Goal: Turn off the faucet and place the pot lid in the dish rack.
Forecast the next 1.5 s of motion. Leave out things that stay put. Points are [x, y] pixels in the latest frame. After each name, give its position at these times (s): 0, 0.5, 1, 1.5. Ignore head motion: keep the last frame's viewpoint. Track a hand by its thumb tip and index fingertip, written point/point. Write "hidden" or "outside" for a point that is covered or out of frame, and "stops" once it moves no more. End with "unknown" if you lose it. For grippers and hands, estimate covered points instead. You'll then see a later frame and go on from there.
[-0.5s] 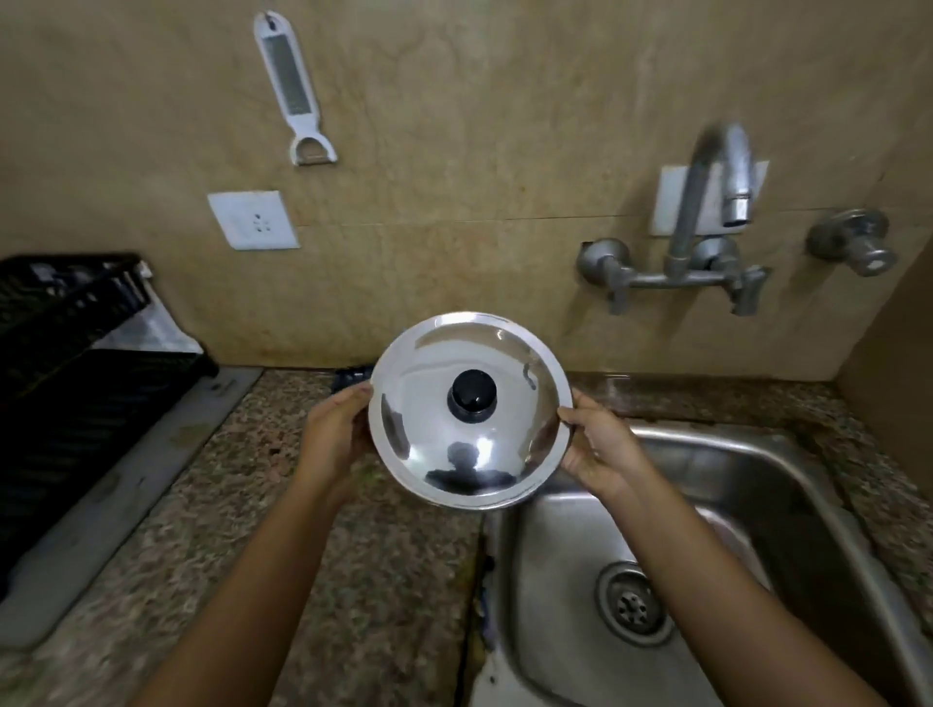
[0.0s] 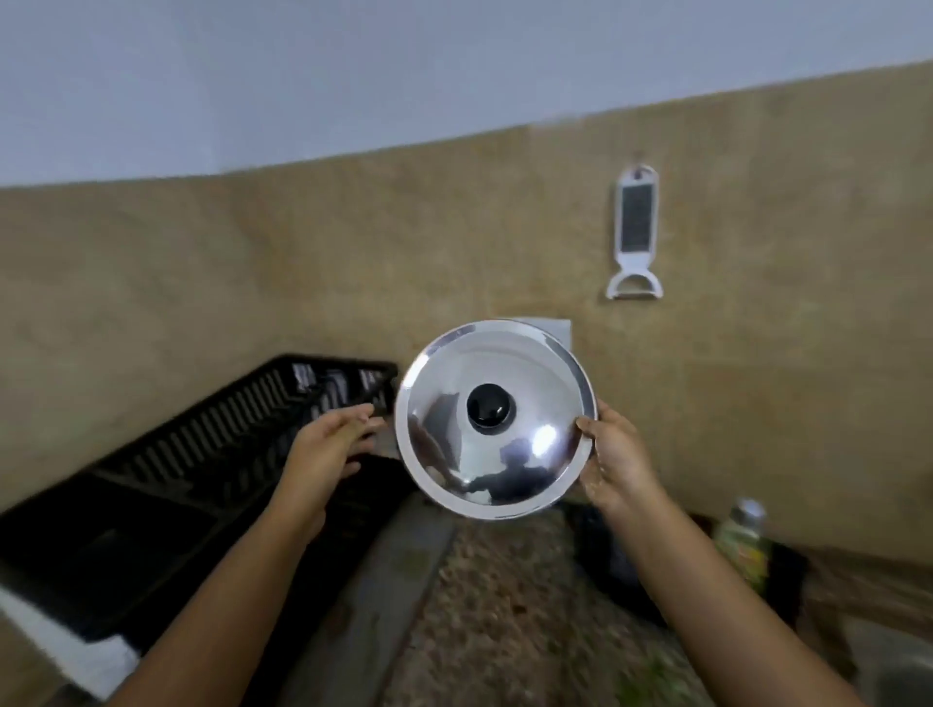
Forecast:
steel pot lid with black knob: [494, 417] [332, 313] [323, 322] [315, 353]
left hand: [364, 411]/[378, 406] [226, 380]/[241, 376] [222, 380]/[240, 376] [230, 383]/[246, 377]
right hand: [574, 427]/[563, 399] [382, 321]/[374, 298] [367, 319]/[358, 303] [361, 342]/[348, 326]

